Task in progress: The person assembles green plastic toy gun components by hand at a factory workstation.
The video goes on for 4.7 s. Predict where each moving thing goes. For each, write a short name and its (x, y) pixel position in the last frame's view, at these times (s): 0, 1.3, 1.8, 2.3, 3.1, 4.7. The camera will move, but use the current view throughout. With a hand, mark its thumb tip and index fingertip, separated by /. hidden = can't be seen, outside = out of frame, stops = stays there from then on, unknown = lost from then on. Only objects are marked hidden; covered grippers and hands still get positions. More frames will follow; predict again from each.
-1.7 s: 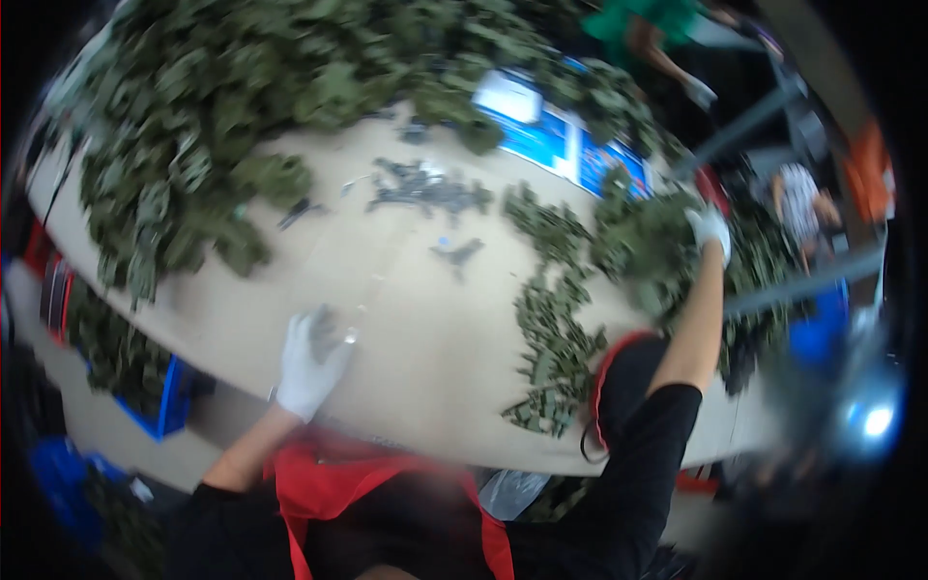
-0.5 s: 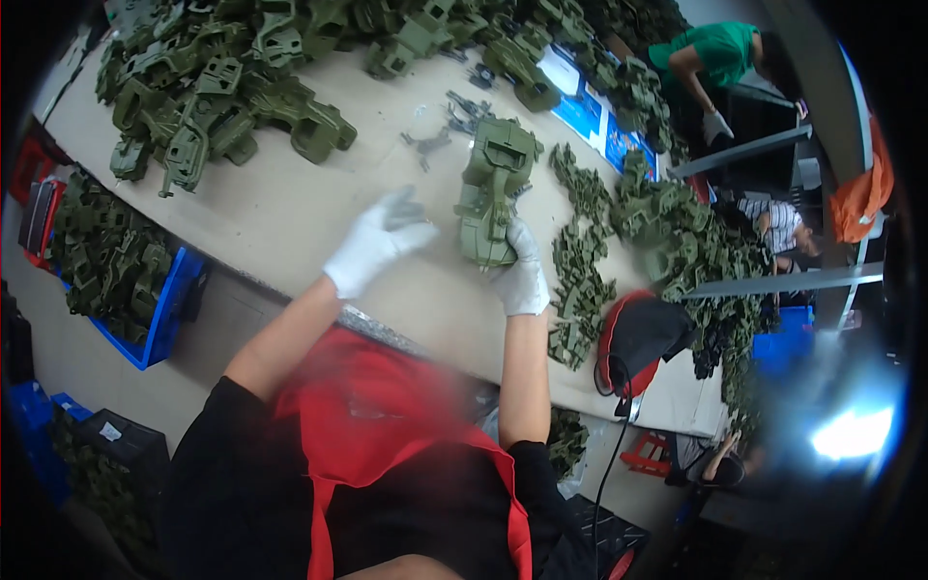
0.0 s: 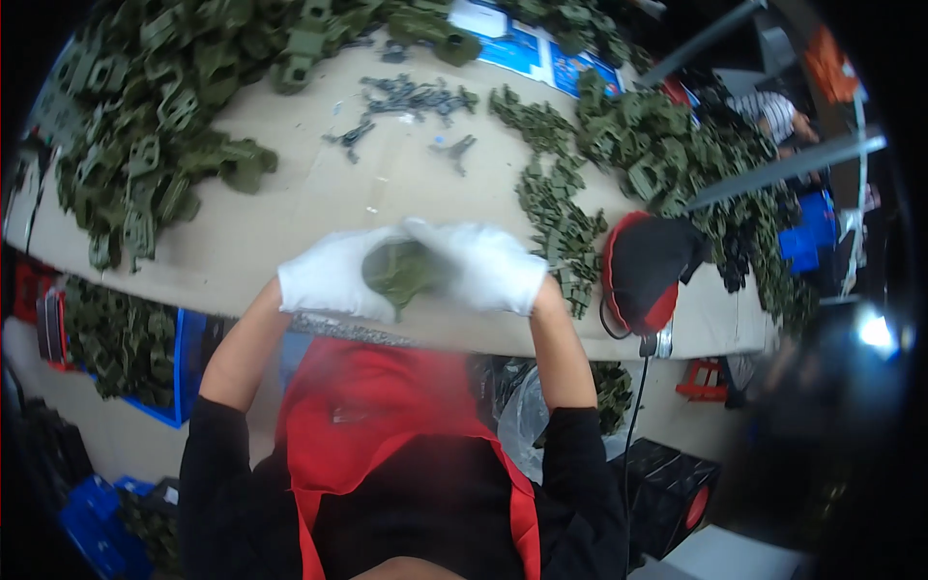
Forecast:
green plastic toy shell half: (394, 273) (388, 251) (396, 247) (396, 248) (349, 211) (393, 188)
green plastic toy shell half: (415, 267) (375, 142) (337, 137) stops
small green plastic part: hidden hidden (446, 217) (420, 203) hidden (414, 150)
bunch of small gray plastic parts: (416, 97) (416, 97) (416, 97) (416, 97) (398, 96) (520, 66)
left hand: (389, 312)/(409, 234) (408, 262)/(404, 226) (410, 244)/(396, 203) (417, 239)/(397, 205) (348, 192)/(339, 161) (399, 173)/(387, 146)
right hand: (455, 271)/(422, 220) (478, 108)/(478, 106) (433, 220)/(444, 213) (423, 217)/(429, 213) (393, 136)/(413, 80) (547, 54)/(533, 43)

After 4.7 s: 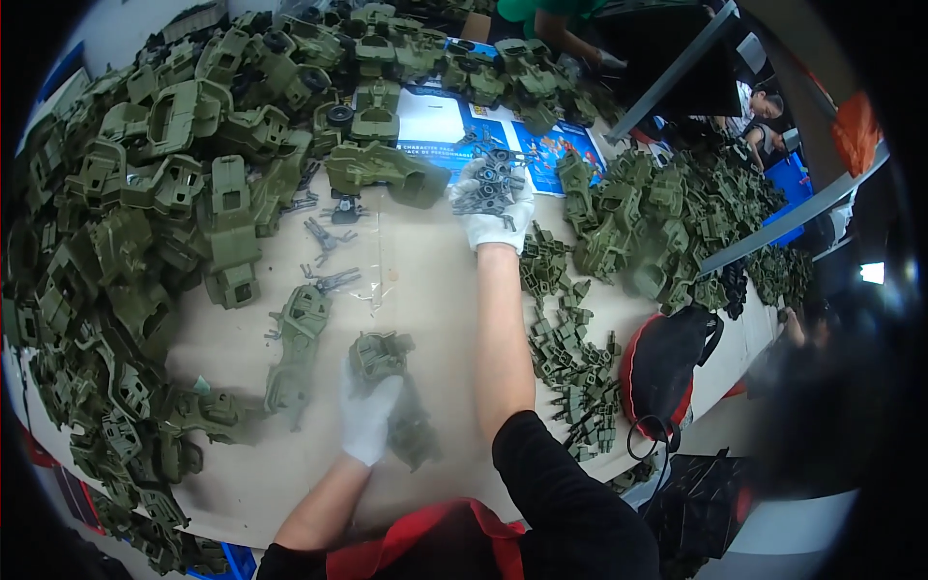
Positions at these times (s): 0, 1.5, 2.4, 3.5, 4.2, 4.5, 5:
green plastic toy shell half: (394, 397) (410, 391) (414, 385) (396, 407) (398, 414) (396, 418) (384, 406)
small green plastic part: (402, 344) (422, 335) (423, 332) (401, 343) (411, 358) (410, 361) (385, 346)
bunch of small gray plastic parts: (490, 181) (430, 124) stops
few gray plastic trigger parts: (331, 258) (319, 269) (392, 114) hidden hidden hidden hidden
left hand: (395, 379)/(371, 345) (411, 369)/(393, 339) (408, 366)/(387, 333) (392, 386)/(404, 361) (414, 407)/(375, 364) (409, 411)/(369, 367) (393, 391)/(358, 358)
right hand: (523, 167)/(504, 156) (325, 269)/(316, 224) (380, 137)/(400, 97) (464, 374)/(472, 353) (438, 450)/(450, 444) (436, 443)/(443, 437) (428, 443)/(439, 433)

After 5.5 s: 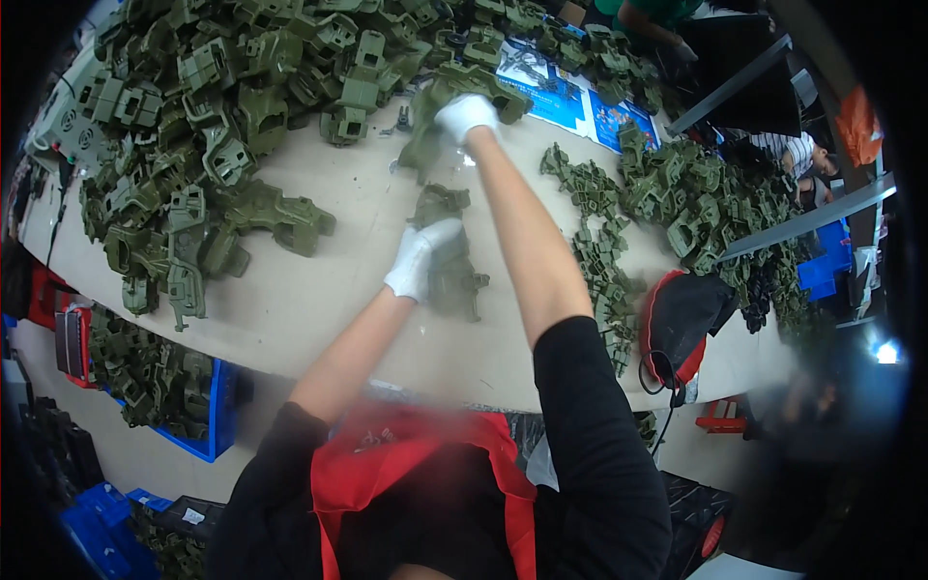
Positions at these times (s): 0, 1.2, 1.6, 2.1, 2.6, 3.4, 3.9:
green plastic toy shell half: (450, 254) (416, 246) (509, 250) (505, 321) (513, 320) (508, 317) (498, 308)
green plastic toy shell half: (426, 130) (431, 240) (519, 240) (517, 311) (521, 309) (517, 305) (504, 297)
small green plastic part: (461, 197) (384, 223) hidden hidden hidden hidden hidden
left hand: (453, 220)/(455, 217) (426, 226)/(435, 212) (467, 278)/(456, 228) (490, 362)/(500, 295) (506, 357)/(499, 298) (505, 354)/(504, 275) (500, 343)/(502, 268)
right hand: (444, 118)/(449, 117) (451, 281)/(467, 251) (538, 288)/(561, 249) (510, 353)/(525, 286) (518, 324)/(523, 291) (499, 325)/(517, 278) (492, 330)/(516, 260)

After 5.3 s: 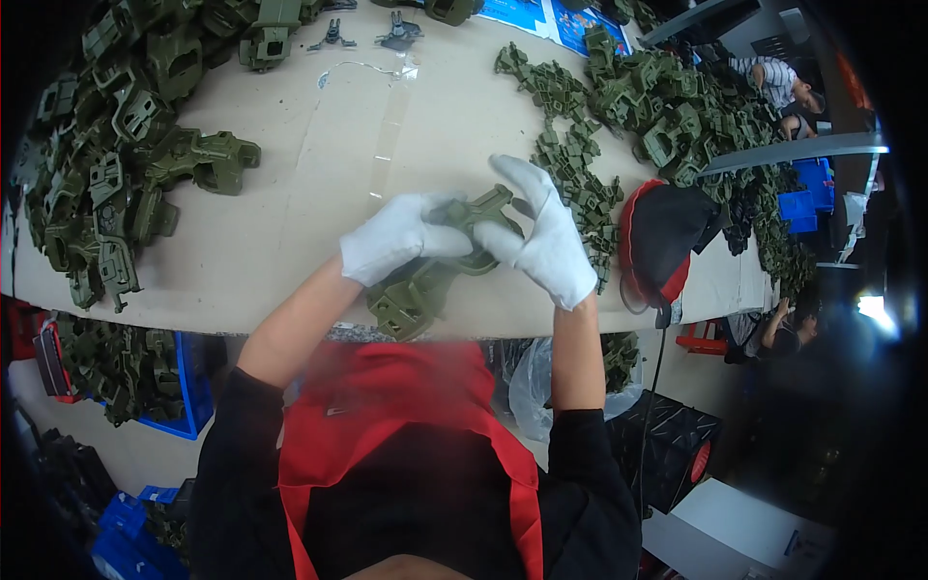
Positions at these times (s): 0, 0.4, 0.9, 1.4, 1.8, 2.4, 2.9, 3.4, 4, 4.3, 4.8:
green plastic toy shell half: (438, 265) (442, 275) (455, 258) (492, 200) (457, 206) (473, 215) (462, 206) (506, 215) (486, 237) (454, 230) (421, 225)
green plastic toy shell half: (442, 254) (447, 265) (460, 241) (495, 190) (453, 195) (462, 201) (453, 192) (509, 199) (491, 221) (464, 211) (423, 210)
left hand: (465, 243)/(470, 205) (482, 256)/(494, 219) (480, 252)/(482, 190) (472, 222)/(449, 149) (453, 226)/(442, 158) (474, 232)/(461, 176) (459, 221)/(448, 163) (447, 220)/(429, 130) (470, 267)/(465, 191) (467, 227)/(450, 156) (434, 188)/(430, 146)
right hand: (482, 223)/(498, 161) (480, 240)/(481, 199) (482, 244)/(504, 180) (567, 212)/(550, 187) (452, 209)/(458, 164) (478, 220)/(472, 171) (462, 206)/(462, 172) (543, 235)/(570, 171) (474, 259)/(506, 179) (467, 240)/(497, 144) (439, 173)/(489, 122)

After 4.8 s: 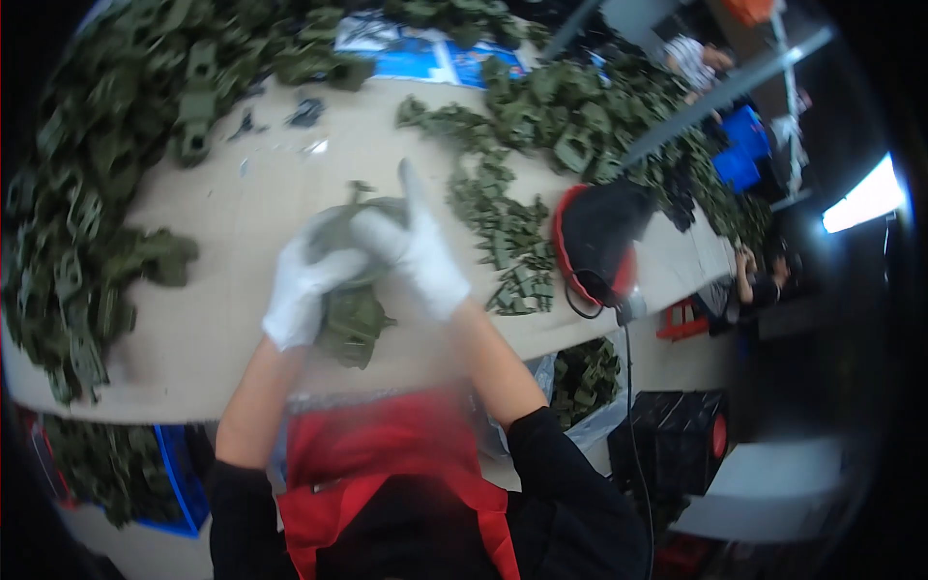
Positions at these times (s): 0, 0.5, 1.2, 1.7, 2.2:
green plastic toy shell half: (352, 287) (364, 232) (392, 218) (356, 194) (649, 79)
green plastic toy shell half: (351, 273) (367, 218) (383, 209) (353, 181) (649, 71)
left hand: (354, 249)/(347, 211) (347, 247)/(339, 216) (335, 249)/(387, 229) (367, 266)/(344, 209) (386, 271)/(360, 224)
right hand: (354, 233)/(399, 177) (360, 303)/(356, 277) (432, 223)/(409, 181) (353, 258)/(362, 223) (656, 66)/(658, 66)

